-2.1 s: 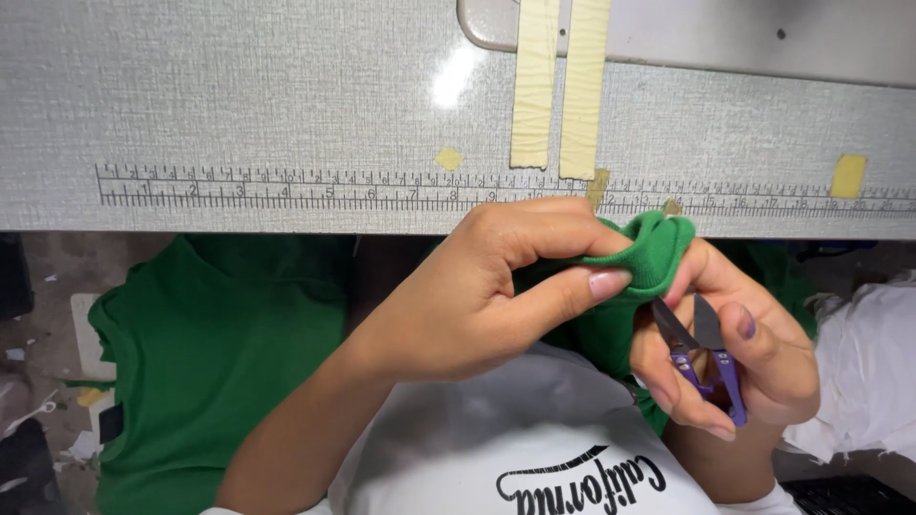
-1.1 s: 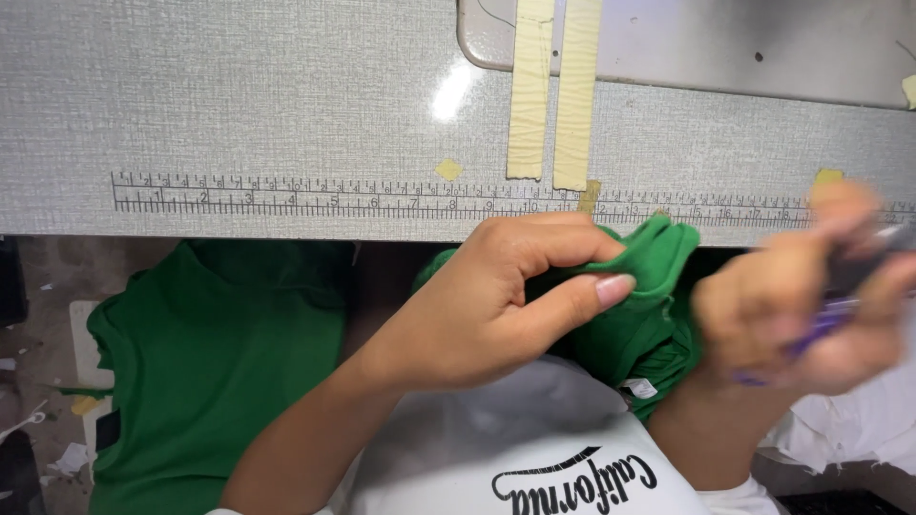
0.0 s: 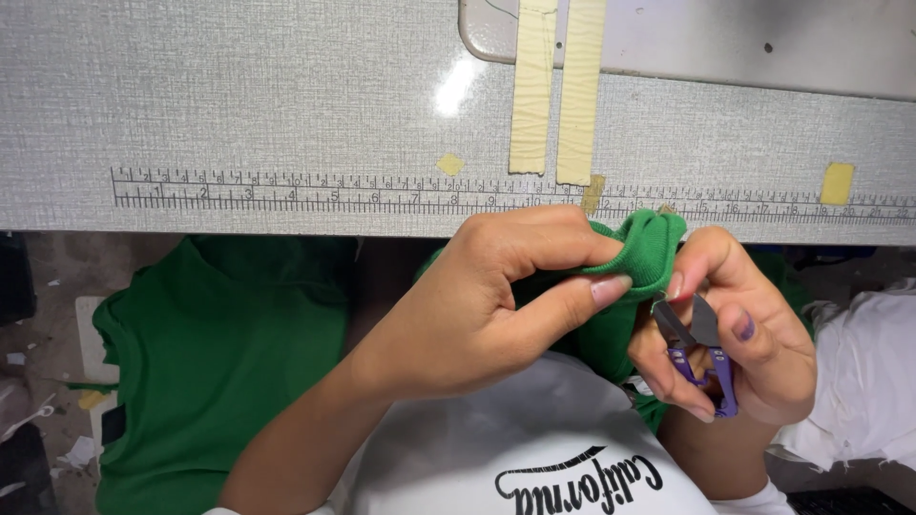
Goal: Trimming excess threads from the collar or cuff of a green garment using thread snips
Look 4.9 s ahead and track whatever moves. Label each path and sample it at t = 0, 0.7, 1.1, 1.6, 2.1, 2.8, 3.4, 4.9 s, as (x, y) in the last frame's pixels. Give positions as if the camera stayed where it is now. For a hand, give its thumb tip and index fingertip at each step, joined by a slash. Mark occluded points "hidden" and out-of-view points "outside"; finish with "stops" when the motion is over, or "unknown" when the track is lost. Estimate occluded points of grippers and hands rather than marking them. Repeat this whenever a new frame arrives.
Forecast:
green garment with ribbed edge: (640, 283) (635, 302) (633, 309) (619, 310) (647, 282) (650, 286) (659, 290) (635, 285)
purple thread snips: (698, 353) (819, 324) (752, 329) (738, 307) (682, 363) (693, 361) (710, 349) (664, 353)
left hand: (618, 285)/(642, 290) (615, 282)/(575, 314) (625, 277)/(576, 311) (617, 265)/(577, 302) (629, 280)/(614, 315) (627, 297)/(619, 321) (638, 293)/(582, 324) (613, 280)/(570, 319)
right hand: (736, 318)/(691, 299) outside/(868, 233) (678, 280)/(685, 279) (812, 315)/(722, 266) (722, 333)/(624, 336) (726, 320)/(629, 352) (771, 315)/(650, 346) (704, 314)/(612, 343)

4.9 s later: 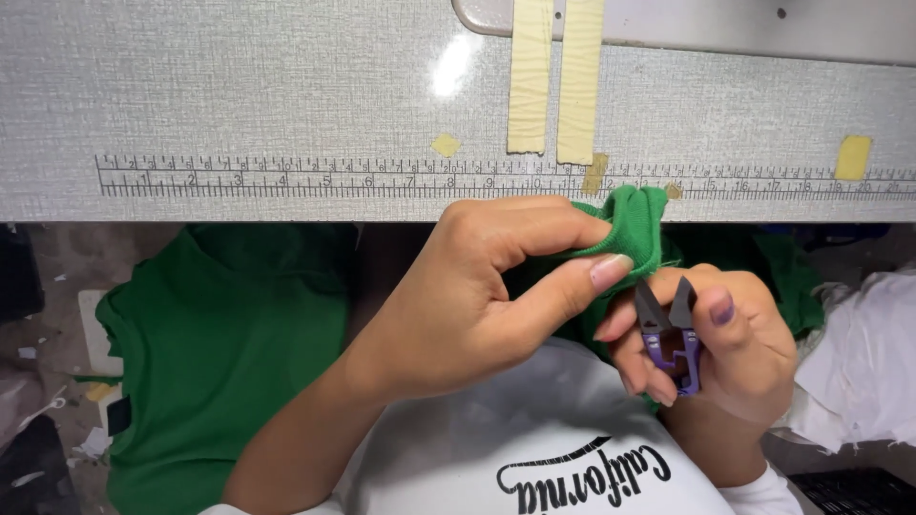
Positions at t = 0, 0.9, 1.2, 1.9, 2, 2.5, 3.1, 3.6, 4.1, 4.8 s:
green garment with ribbed edge: (638, 263) (642, 268) (637, 283) (634, 264) (636, 265) (648, 263) (653, 268) (623, 313) (638, 270) (638, 256)
purple thread snips: (670, 335) (687, 333) (688, 348) (674, 337) (675, 337) (684, 333) (693, 332) (743, 319) (677, 342) (675, 335)
left hand: (615, 259)/(570, 301) (617, 272)/(581, 301) (618, 275)/(582, 305) (611, 270)/(579, 300) (615, 270)/(574, 302) (625, 271)/(590, 301) (630, 272)/(595, 307) (634, 271)/(575, 303) (620, 264)/(592, 293) (615, 257)/(578, 294)
right hand: (711, 294)/(615, 326) (735, 291)/(636, 321) (737, 314)/(640, 337) (708, 296)/(618, 330) (710, 294)/(621, 330) (726, 300)/(632, 326) (746, 320)/(650, 322) (815, 287)/(716, 302) (723, 322)/(630, 331) (718, 302)/(627, 318)

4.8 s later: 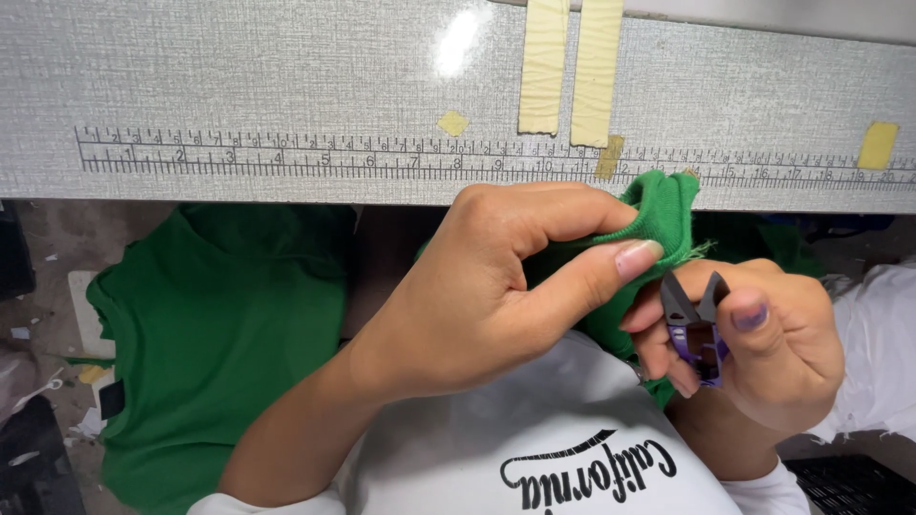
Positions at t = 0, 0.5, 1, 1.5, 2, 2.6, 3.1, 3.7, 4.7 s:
green garment with ribbed edge: (668, 246) (671, 246) (676, 261) (636, 296) (663, 255) (666, 256) (685, 267) (639, 308) (640, 291)
purple thread snips: (694, 329) (695, 329) (700, 332) (713, 359) (683, 338) (687, 339) (720, 342) (740, 309) (811, 271)
left hand: (643, 248)/(599, 286) (647, 251)/(606, 282) (649, 270)/(575, 307) (638, 260)/(571, 295) (638, 262)/(581, 300) (641, 266)/(586, 300) (664, 284)/(603, 319) (655, 270)/(587, 304) (630, 239)/(568, 284)
right hand: (744, 296)/(642, 310) (740, 288)/(640, 314) (758, 308)/(653, 318) (781, 343)/(687, 339) (730, 315)/(636, 330) (729, 308)/(638, 329) (789, 321)/(688, 318) (672, 290)/(698, 269) (743, 219)/(745, 233)

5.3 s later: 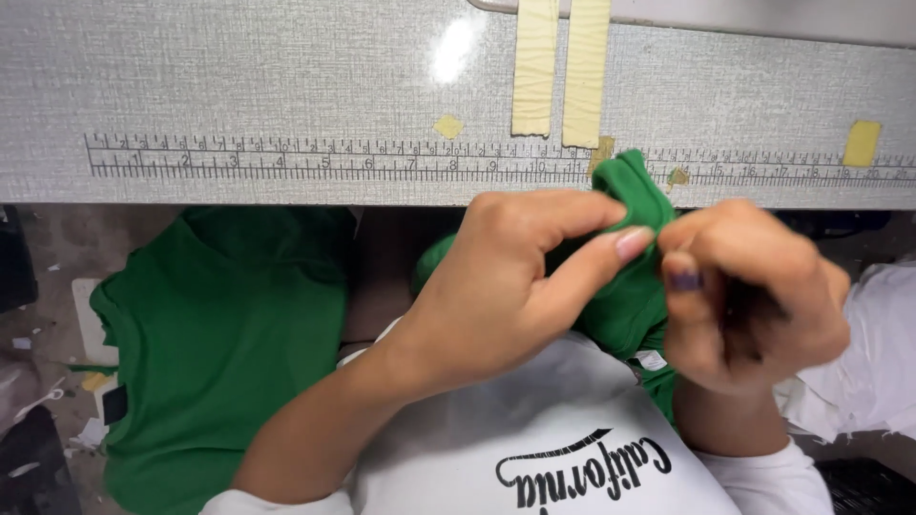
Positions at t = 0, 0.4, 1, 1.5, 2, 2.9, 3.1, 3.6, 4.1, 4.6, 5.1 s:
green garment with ribbed edge: (627, 293) (629, 284) (625, 279) (619, 282) (616, 279) (606, 275) (611, 272) (612, 269) (625, 271) (645, 246) (647, 241)
purple thread snips: (751, 303) (758, 317) (814, 165) (735, 271) (768, 281) (738, 257) (737, 252) (731, 203) (702, 370) (693, 362) (687, 355)
left hand: (639, 241)/(578, 282) (610, 225)/(578, 276) (596, 239)/(556, 285) (600, 236)/(587, 276) (593, 239)/(613, 239) (594, 232)/(602, 251) (595, 218)/(603, 252) (598, 213)/(615, 256) (619, 242)/(619, 267) (627, 259)/(632, 262) (627, 253)/(631, 273)
right hand: (686, 260)/(704, 258) (729, 306)/(707, 296) (783, 116)/(754, 151) (686, 213)/(687, 212) (715, 315)/(718, 200) (633, 272)/(691, 208) (681, 234)/(667, 212) (749, 205)/(756, 110) (743, 324)/(627, 323) (733, 318)/(632, 314) (729, 306)/(618, 311)

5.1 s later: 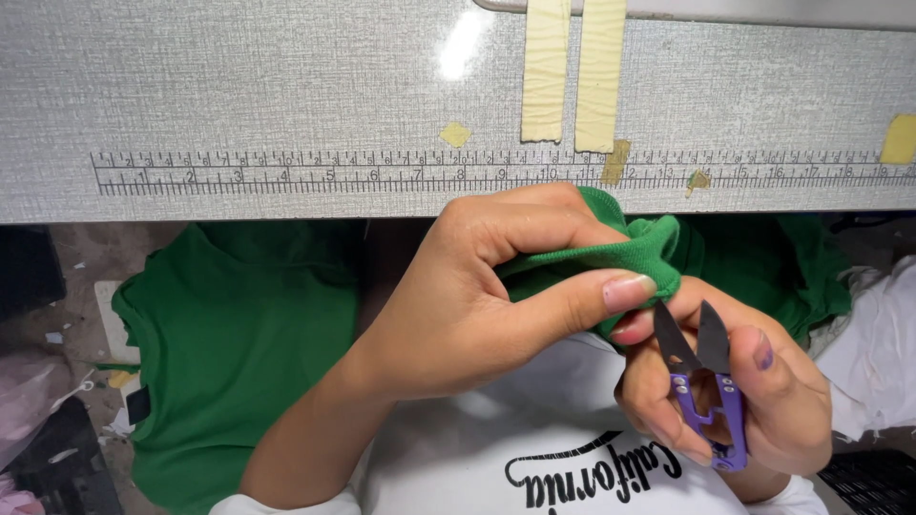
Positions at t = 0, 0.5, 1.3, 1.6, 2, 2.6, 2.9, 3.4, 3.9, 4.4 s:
green garment with ribbed edge: (658, 269) (631, 218) (633, 207) (616, 205) (622, 228) (643, 220) (643, 219) (624, 263) (652, 237) (655, 230)
purple thread snips: (701, 382) (677, 322) (670, 297) (654, 292) (684, 318) (685, 323) (688, 321) (702, 348) (690, 343) (692, 338)
left hand: (637, 282)/(641, 302) (605, 223)/(610, 244) (612, 218)/(620, 234) (603, 225)/(612, 231) (602, 206)/(610, 221) (617, 222)/(627, 235) (617, 226)/(625, 238) (606, 234)/(609, 248) (628, 241)/(626, 264) (635, 239)/(634, 260)
right hand: (747, 333)/(628, 331) (712, 268)/(606, 284) (721, 250)/(622, 264) (667, 245)/(623, 273) (723, 279)/(622, 301) (714, 266)/(621, 294) (717, 262)/(623, 294) (762, 301)/(670, 295) (727, 285)/(623, 312) (731, 281)/(627, 312)

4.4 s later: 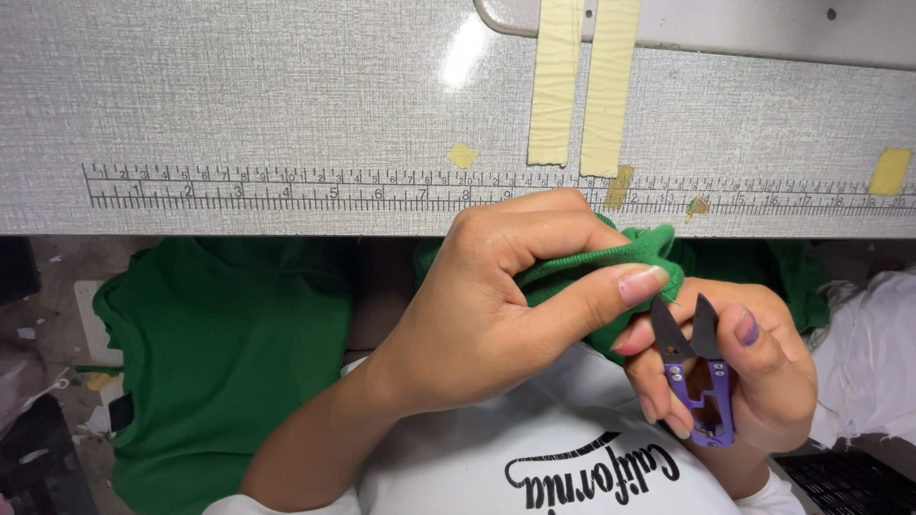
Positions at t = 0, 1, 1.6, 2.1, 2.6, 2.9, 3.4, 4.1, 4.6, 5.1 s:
green garment with ribbed edge: (667, 267) (667, 272) (667, 273) (649, 308) (671, 273) (673, 274) (649, 308) (679, 288) (683, 292) (692, 324)
purple thread snips: (696, 369) (693, 373) (690, 369) (737, 393) (698, 381) (699, 379) (719, 400) (698, 387) stops
left hand: (648, 276)/(644, 294) (646, 282)/(648, 299) (647, 282)/(642, 303) (644, 281)/(633, 294) (661, 289)/(651, 309) (666, 290)/(653, 322) (643, 275)/(641, 293) (666, 297)/(663, 329) (665, 301)/(657, 335) (677, 307)/(662, 348)
right hand: (736, 316)/(631, 339) (735, 320)/(631, 340) (738, 317)/(629, 336) (808, 360)/(675, 355) (745, 337)/(638, 345) (745, 330)/(641, 344) (779, 362)/(668, 353) (741, 339)/(642, 347) (748, 342)/(647, 347) (750, 367)/(657, 347)

